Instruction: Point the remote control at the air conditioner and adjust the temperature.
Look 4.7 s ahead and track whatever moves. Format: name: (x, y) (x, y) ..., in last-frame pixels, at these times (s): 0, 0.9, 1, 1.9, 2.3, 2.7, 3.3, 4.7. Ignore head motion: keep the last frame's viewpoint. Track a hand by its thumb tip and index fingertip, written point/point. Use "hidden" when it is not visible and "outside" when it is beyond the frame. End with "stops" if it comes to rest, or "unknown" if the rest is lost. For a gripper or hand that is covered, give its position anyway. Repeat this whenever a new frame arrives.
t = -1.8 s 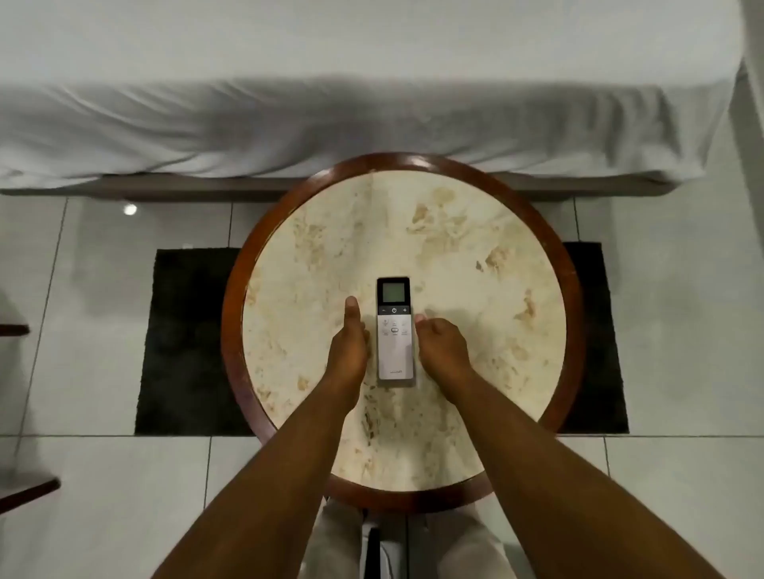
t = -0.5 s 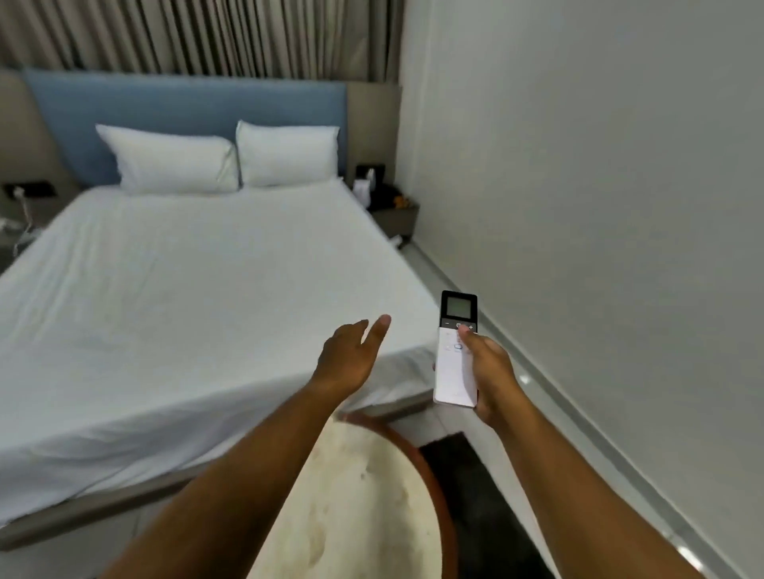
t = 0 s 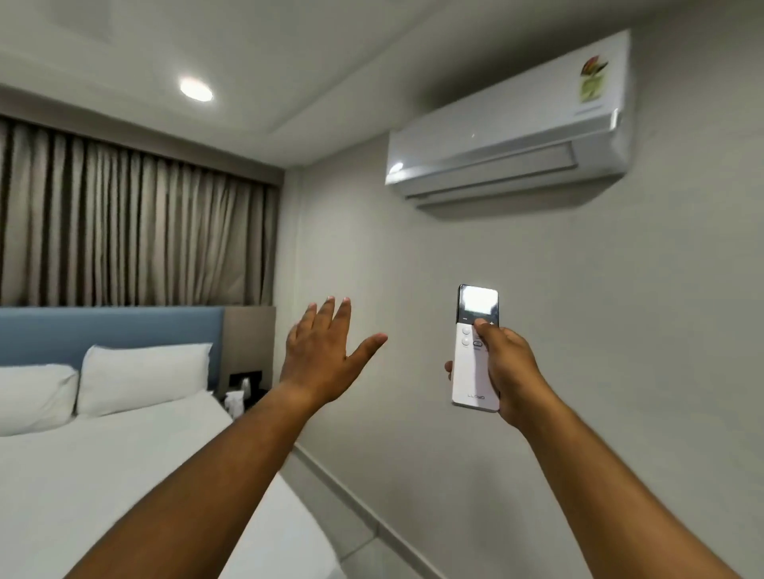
white air conditioner remote control: (476, 347) (571, 251) (574, 244) (583, 225) (583, 225) (579, 226) (581, 223) (604, 224)
left hand: (379, 334)/(343, 296) (489, 247)/(447, 192) (492, 246)/(449, 189) (490, 231)/(442, 174) (488, 234)/(441, 172) (489, 229)/(440, 168) (497, 226)/(442, 164) (512, 226)/(457, 160)
right hand: (479, 325)/(469, 338) (570, 219)/(559, 236) (573, 212)/(561, 229) (582, 204)/(568, 213) (582, 207)/(567, 215) (577, 210)/(565, 215) (579, 201)/(567, 206) (604, 200)/(590, 207)

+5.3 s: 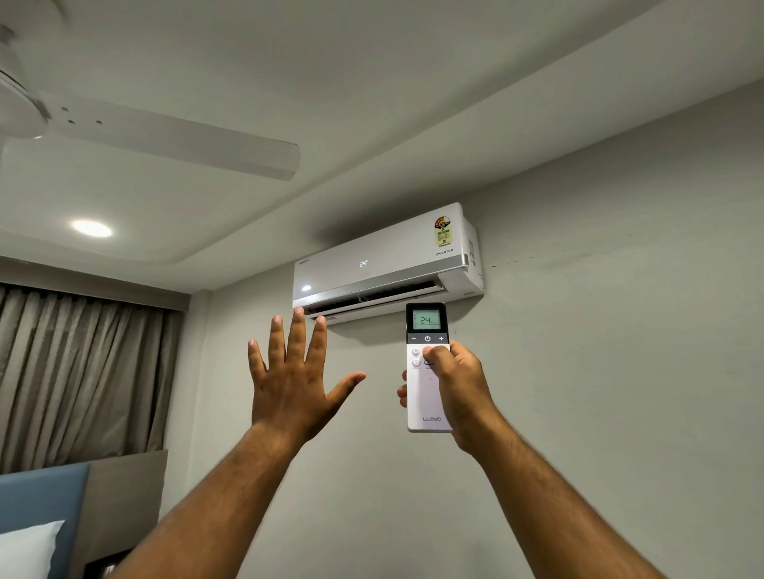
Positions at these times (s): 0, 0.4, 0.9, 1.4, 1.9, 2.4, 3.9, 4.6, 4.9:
white air conditioner remote control: (429, 367) (422, 369) (410, 372) (400, 374) (395, 371) (394, 371) (398, 374) (393, 381) (382, 384)
left hand: (358, 373)/(316, 316) (353, 374)/(312, 319) (349, 374)/(309, 322) (341, 371)/(300, 318) (331, 373)/(290, 318) (326, 376)/(288, 320) (330, 378)/(291, 322) (329, 378)/(289, 322) (320, 381)/(280, 326)
right hand: (426, 351)/(421, 354) (420, 352)/(415, 355) (409, 358)/(404, 361) (399, 357)/(394, 361) (392, 355)/(389, 356) (392, 354)/(389, 356) (396, 360)/(393, 360) (390, 364)/(388, 366) (390, 361)/(377, 373)

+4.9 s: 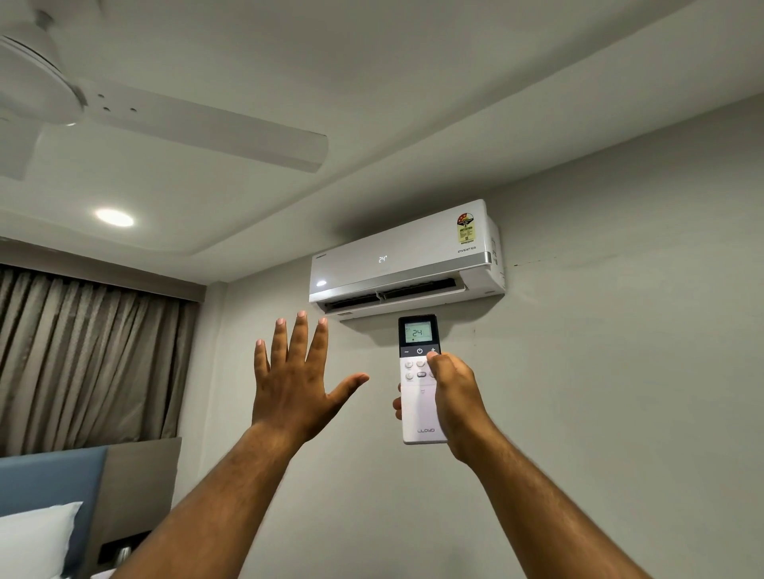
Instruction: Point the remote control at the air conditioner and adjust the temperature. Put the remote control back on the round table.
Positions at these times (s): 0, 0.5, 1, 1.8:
white air conditioner remote control: (421, 380) (340, 408) outside hidden
left hand: (360, 375)/(318, 317) (290, 391)/(294, 401) (86, 574)/(108, 577) unknown
right hand: (430, 357)/(416, 368) (348, 385)/(333, 403) (153, 557)/outside unknown

